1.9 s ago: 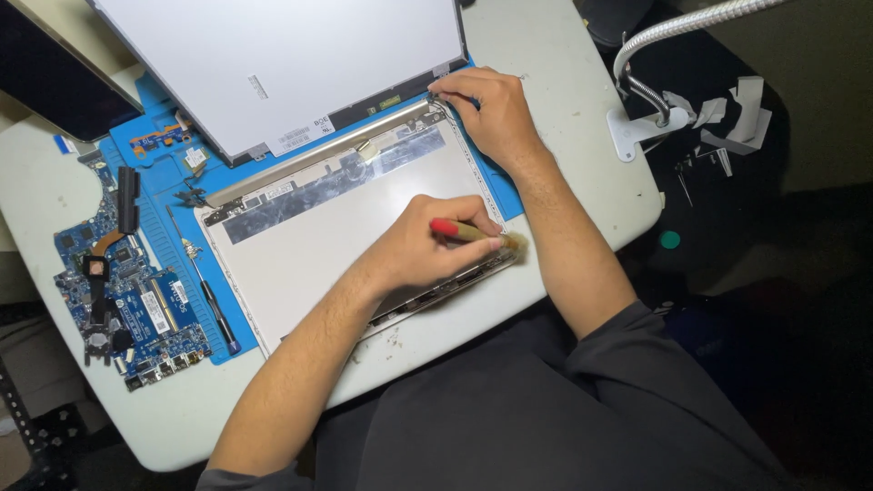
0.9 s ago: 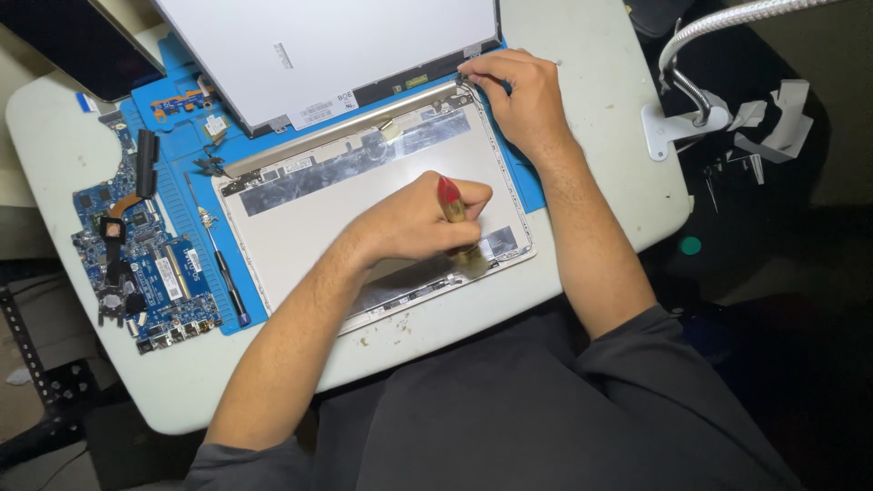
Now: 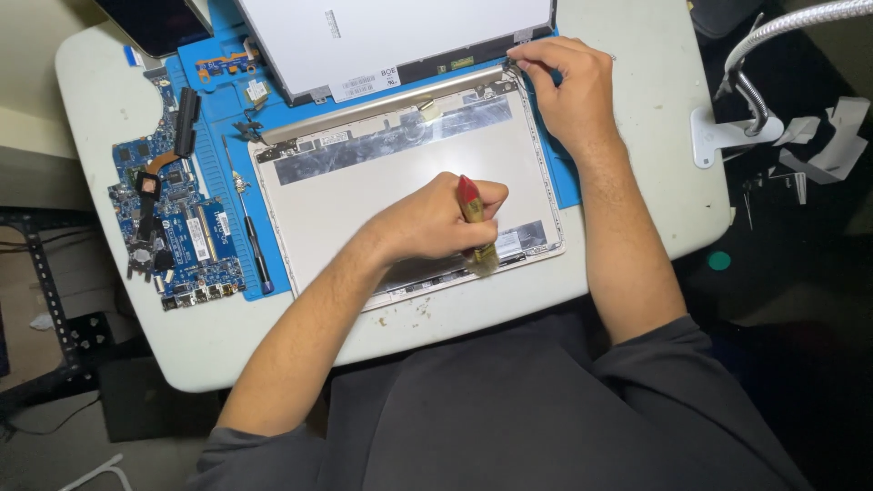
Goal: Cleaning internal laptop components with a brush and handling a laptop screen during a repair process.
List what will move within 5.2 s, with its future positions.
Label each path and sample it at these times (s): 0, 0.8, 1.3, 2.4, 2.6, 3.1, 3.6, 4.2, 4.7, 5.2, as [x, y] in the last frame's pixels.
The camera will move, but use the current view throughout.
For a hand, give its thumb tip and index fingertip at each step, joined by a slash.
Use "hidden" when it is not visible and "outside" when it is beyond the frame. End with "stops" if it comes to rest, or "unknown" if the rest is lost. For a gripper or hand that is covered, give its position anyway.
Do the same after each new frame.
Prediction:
wooden brush with red tip: [476, 224] [409, 236] [363, 245] [333, 308] [305, 302] [351, 298] [305, 316] [218, 311] [192, 234] [204, 179]
left hand: [485, 230]/[465, 222] [421, 245]/[397, 239] [386, 243]/[354, 255] [346, 292]/[333, 318] [318, 281]/[308, 308] [370, 281]/[357, 304] [319, 298]/[315, 320] [231, 286]/[220, 318] [203, 216]/[197, 244] [222, 161]/[213, 187]
right hand: [525, 59]/[511, 55] [527, 57]/[510, 52] [523, 59]/[508, 55] [425, 209]/[406, 160] [423, 207]/[407, 159] [423, 206]/[405, 158] [423, 206]/[403, 160] [423, 206]/[404, 160] [425, 205]/[406, 157] [424, 203]/[410, 155]

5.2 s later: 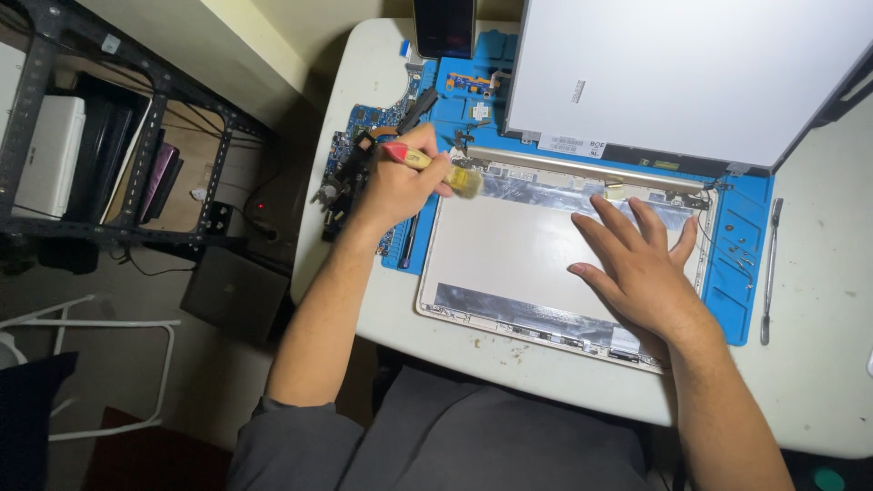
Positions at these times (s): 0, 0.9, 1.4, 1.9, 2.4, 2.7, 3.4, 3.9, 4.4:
wooden brush with red tip: [430, 166] [402, 147] [413, 155] [523, 143] [518, 132] [634, 145] [678, 156] [675, 159] [715, 197]
left hand: [448, 159]/[433, 175] [411, 138]/[408, 140] [420, 145]/[415, 149] [532, 136]/[528, 138] [530, 127]/[529, 128] [649, 142]/[642, 146] [692, 148]/[686, 152] [692, 145]/[679, 163] [744, 190]/[702, 209]

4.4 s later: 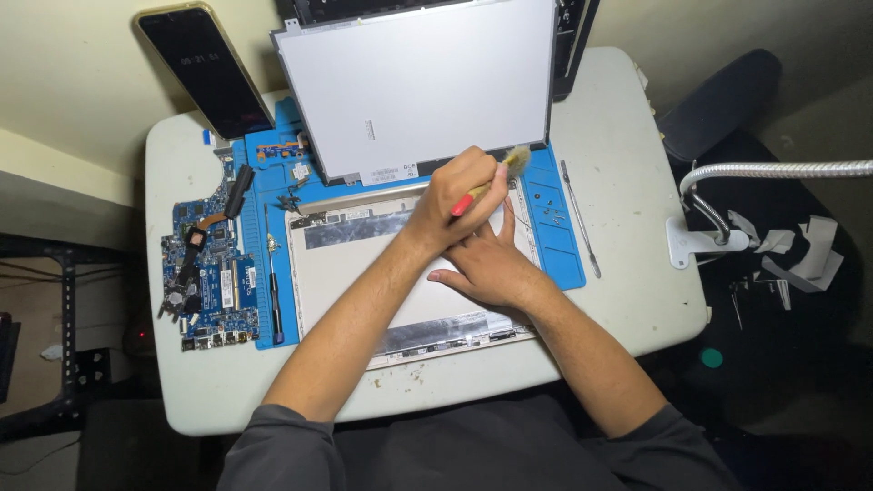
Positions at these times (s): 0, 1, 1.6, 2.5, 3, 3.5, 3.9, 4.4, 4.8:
wooden brush with red tip: [490, 183] [486, 223] [494, 226] [499, 269] [503, 281] [510, 302] [406, 201] [347, 194] [352, 191]
left hand: [504, 170]/[486, 195] [495, 231]/[491, 236] [507, 239]/[497, 238] [517, 270]/[498, 277] [521, 275]/[498, 287] [527, 296]/[501, 305] [418, 197]/[407, 211] [357, 187]/[356, 188] [364, 188]/[364, 188]
right hand: [429, 276]/[429, 236] [523, 175]/[517, 172] [523, 171]/[520, 163] [505, 197]/[516, 166] stops

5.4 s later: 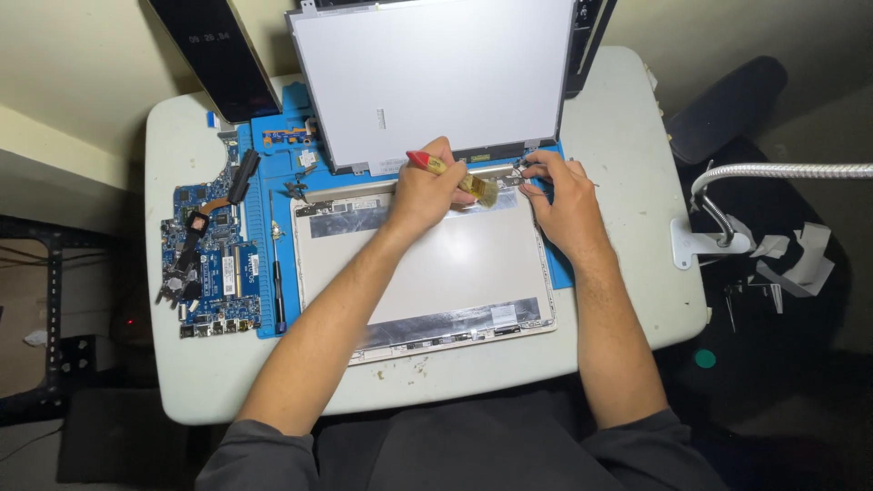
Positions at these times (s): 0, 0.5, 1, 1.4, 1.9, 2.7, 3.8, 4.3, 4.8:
wooden brush with red tip: [453, 176] [483, 176] [499, 203] [506, 227] [523, 271] [436, 274] [295, 344] [250, 295] [246, 221]
left hand: [463, 169]/[461, 174] [494, 170]/[490, 174] [516, 201]/[513, 205] [524, 226]/[518, 232] [536, 274]/[520, 272] [447, 279]/[432, 278] [308, 332]/[288, 354] [269, 286]/[252, 306] [259, 206]/[249, 228]
right hand: [525, 187]/[529, 160] [533, 174]/[529, 160] [534, 170]/[530, 161] [534, 171]/[530, 160] [529, 180]/[529, 159] [491, 206]/[526, 163] [422, 289]/[408, 240] [422, 287]/[411, 234] [423, 289]/[413, 234]

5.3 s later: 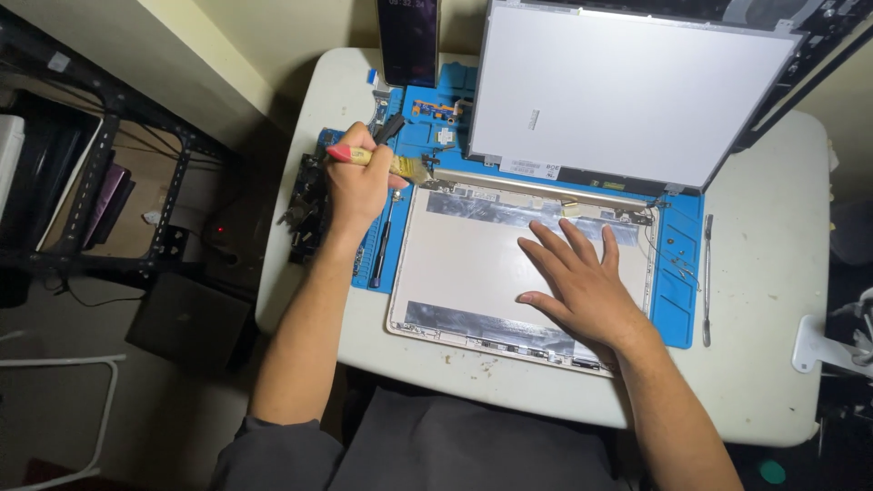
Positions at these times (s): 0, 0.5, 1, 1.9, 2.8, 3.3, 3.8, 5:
wooden brush with red tip: [378, 162] [407, 186] [410, 196] [415, 198] [338, 285] [471, 159] [548, 220] [431, 210]
white-backed laptop LCD panel: [621, 98] [621, 98] [611, 99] [633, 89] [450, 89] [538, 254] [525, 312] [525, 313]
left hand: [382, 153]/[381, 159] [419, 179]/[408, 177] [435, 209]/[443, 196] [432, 211]/[440, 210] [403, 230]/[351, 251] [505, 194]/[479, 176] [548, 257]/[547, 233] [471, 212]/[466, 203]
right hand: [517, 298]/[523, 243] [552, 265]/[558, 222] [724, 116]/[753, 112] [779, 111]/[768, 114] [566, 258]/[566, 227] [755, 427]/[783, 398] [700, 390]/[718, 396] [539, 274]/[542, 240]

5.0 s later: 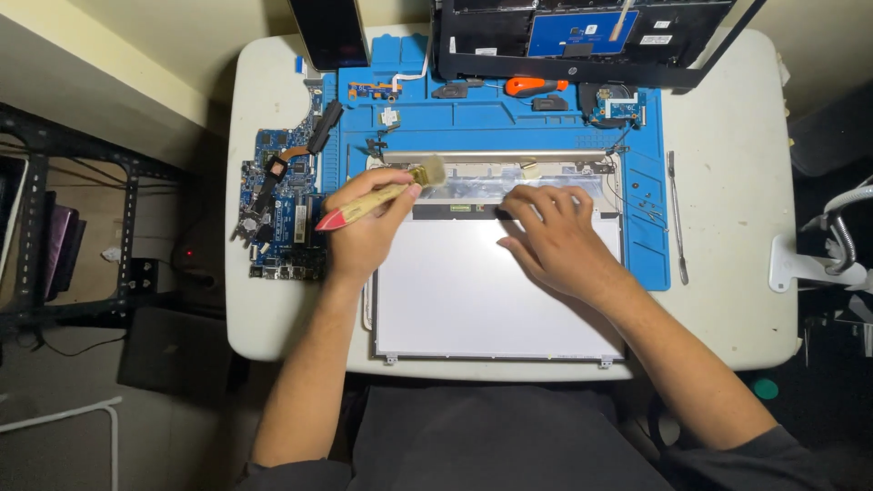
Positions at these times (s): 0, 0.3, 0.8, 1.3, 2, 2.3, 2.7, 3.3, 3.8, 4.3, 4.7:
wooden brush with red tip: [381, 195] [436, 197] [416, 181] [375, 188] [389, 180] [427, 189] [429, 194] [434, 188] [461, 199] [476, 183] [553, 185]
left hand: [424, 190]/[416, 181] [455, 193]/[446, 195] [439, 185]/[431, 187] [387, 191]/[386, 196] [413, 184]/[409, 182] [454, 196]/[455, 185] [442, 198]/[444, 204] [452, 190]/[450, 195] [486, 207]/[484, 204] [499, 193]/[497, 193] [568, 197]/[570, 196]
right hand: [506, 241]/[504, 206] [495, 250]/[492, 221] [495, 251]/[491, 224] [495, 251]/[491, 223] [496, 255]/[493, 221] [504, 283]/[503, 231] [505, 278]/[504, 229] [504, 278]/[503, 230] [507, 278]/[516, 228] [561, 229]/[601, 202] [677, 200]/[668, 195]

